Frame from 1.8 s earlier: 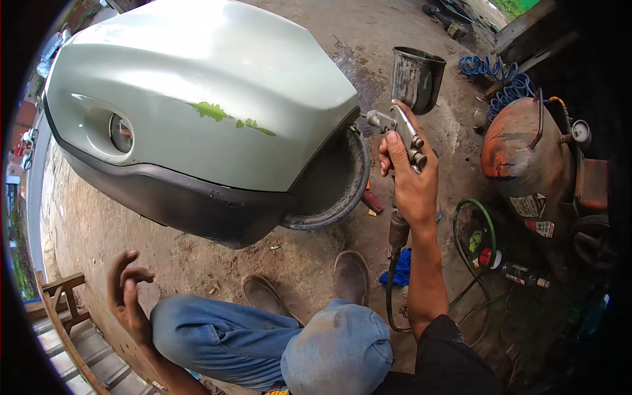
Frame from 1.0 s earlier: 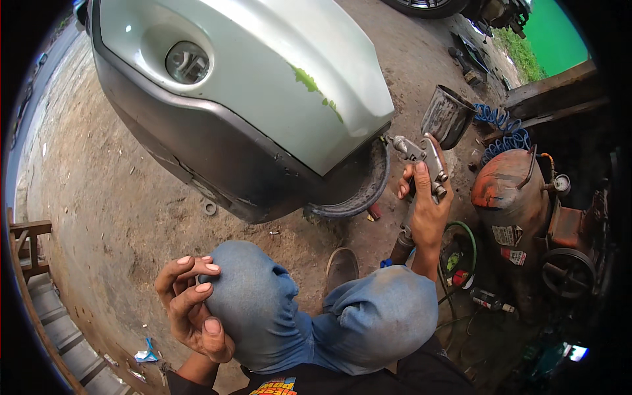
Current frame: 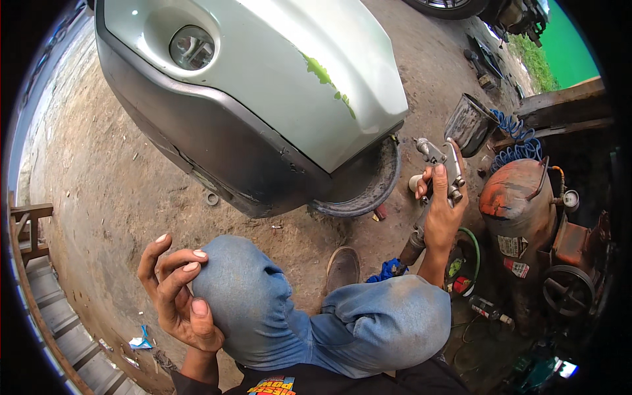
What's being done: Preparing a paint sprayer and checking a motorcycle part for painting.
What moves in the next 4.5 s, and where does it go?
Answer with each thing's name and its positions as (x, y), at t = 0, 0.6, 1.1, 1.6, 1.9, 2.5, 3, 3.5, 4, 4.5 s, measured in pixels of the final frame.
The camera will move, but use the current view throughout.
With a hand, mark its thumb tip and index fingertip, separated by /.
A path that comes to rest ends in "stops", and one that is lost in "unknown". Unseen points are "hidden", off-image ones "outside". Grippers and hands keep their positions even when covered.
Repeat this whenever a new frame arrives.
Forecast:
metal paint spray gun with cup: (450, 161) (447, 161) (450, 158) (451, 162) (441, 166) (435, 168) (435, 169) (432, 169) (440, 173) (438, 170)
left hand: (201, 305)/(187, 260) (199, 303)/(181, 256) (200, 301)/(185, 255) (198, 298)/(184, 252) (193, 295)/(181, 247) (331, 212)/(330, 118) (501, 137)/(478, 77) (480, 141)/(485, 86) (495, 163)/(508, 96) (277, 256)/(260, 176)
right hand: (441, 164)/(446, 142) (435, 167)/(441, 142) (438, 164)/(443, 140) (441, 165)/(448, 142) (432, 168)/(440, 144) (423, 174)/(433, 146) (422, 175)/(430, 150) (420, 176)/(427, 148) (429, 177)/(437, 152) (426, 175)/(433, 149)

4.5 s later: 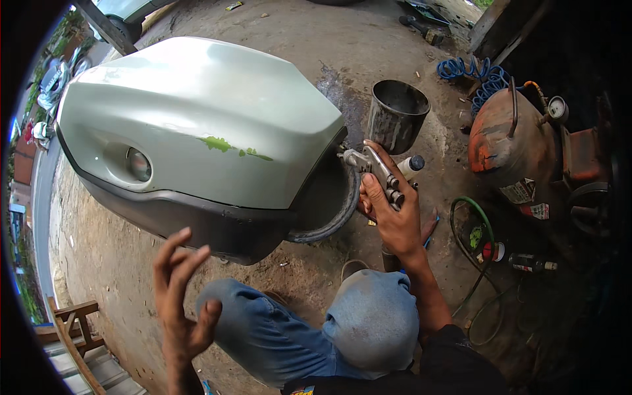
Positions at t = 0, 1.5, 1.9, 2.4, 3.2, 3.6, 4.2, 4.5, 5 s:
left hand: (222, 301)/(202, 249) (206, 321)/(202, 297) (275, 305)/(279, 281) (380, 246)/(388, 242) (381, 238)/(384, 234) (377, 239)/(379, 236) (381, 236)/(382, 228) stops
right hand: (364, 178)/(366, 148) (361, 169)/(360, 137) (375, 169)/(377, 137) (367, 182)/(367, 148) (366, 172)/(370, 140) (360, 175)/(360, 142) (366, 171)/(369, 139) stops

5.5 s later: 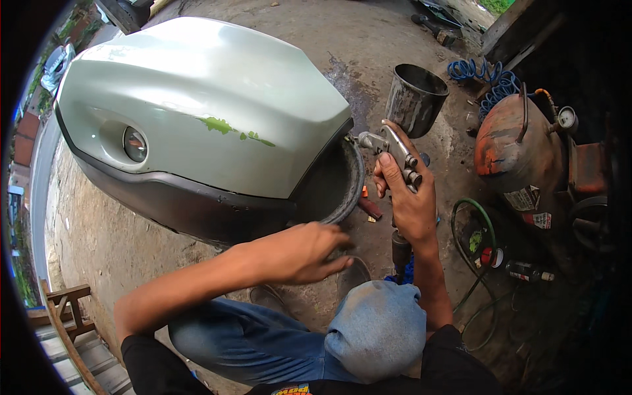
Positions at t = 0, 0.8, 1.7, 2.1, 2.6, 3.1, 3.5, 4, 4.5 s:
metal paint spray gun with cup: (398, 149) (389, 186) (419, 178) (462, 176) (527, 173) (525, 176) stops
left hand: (346, 266)/(343, 244) (282, 308)/(289, 272) (272, 314)/(283, 273) (295, 306)/(310, 262) (446, 255)/(447, 247) (456, 254)/(465, 243) stops
right hand: (379, 157)/(384, 125) (379, 208)/(384, 162) (410, 202)/(422, 158) (454, 198)/(469, 153) (520, 188)/(533, 159) (518, 188)/(528, 161) (516, 189)/(526, 159) stops

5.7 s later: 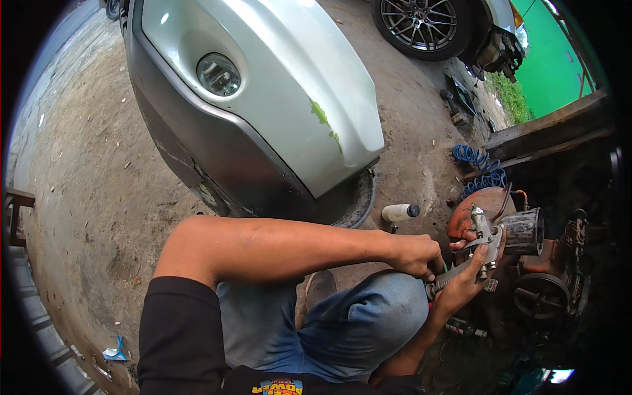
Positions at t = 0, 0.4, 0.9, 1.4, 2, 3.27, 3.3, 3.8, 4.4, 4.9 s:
metal paint spray gun with cup: (491, 239) (491, 239) (490, 239) (490, 240) (489, 239) (406, 208) (405, 206) (401, 197) stops
left hand: (430, 282)/(435, 279) (430, 283)/(436, 278) (430, 283)/(435, 278) (429, 285)/(434, 277) (429, 285)/(435, 278) (371, 279)/(370, 264) (371, 278)/(370, 264) (374, 272)/(368, 260) stops
right hand: (485, 246)/(497, 231) (484, 247)/(497, 232) (484, 247)/(495, 232) (485, 248)/(497, 232) (483, 247)/(494, 231) (396, 219)/(402, 185) (395, 218)/(401, 185) (389, 208)/(394, 175) stops

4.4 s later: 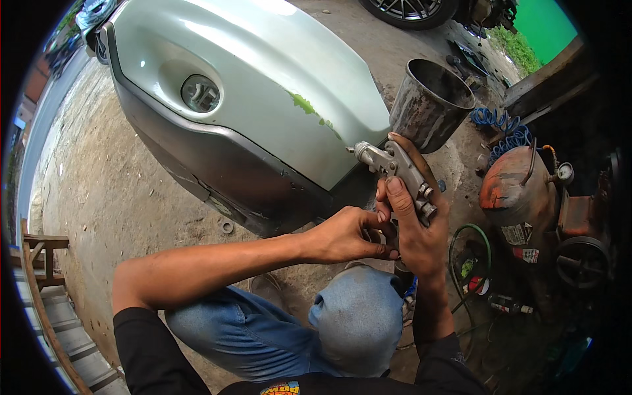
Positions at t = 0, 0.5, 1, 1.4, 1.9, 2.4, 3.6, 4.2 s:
metal paint spray gun with cup: (402, 166) (404, 170) (403, 175) (401, 164) (404, 158) (407, 169) (401, 179) (399, 171)
left hand: (394, 256)/(389, 244) (395, 258)/(394, 245) (395, 261)/(391, 247) (395, 254)/(391, 239) (397, 255)/(390, 241) (365, 262)/(360, 237) (305, 280)/(301, 253) (303, 283)/(300, 256)
right hand: (391, 181)/(393, 142) (392, 184)/(395, 147) (395, 187)/(398, 152) (392, 179)/(393, 141) (393, 174)/(395, 130) (398, 183)/(399, 146) (389, 200)/(392, 157) (384, 190)/(387, 149)

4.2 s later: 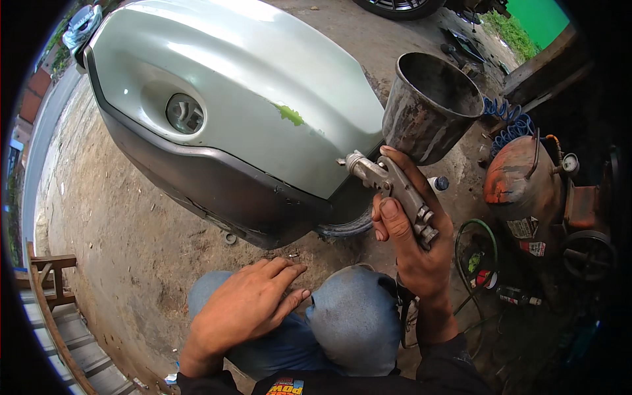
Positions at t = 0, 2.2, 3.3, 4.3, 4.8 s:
metal paint spray gun with cup: (397, 182) (406, 179) (403, 183) (385, 158) (381, 155)
right hand: (382, 203)/(384, 158) (396, 194)/(395, 158) (394, 195)/(394, 160) (372, 178)/(371, 131) (368, 176)/(368, 125)

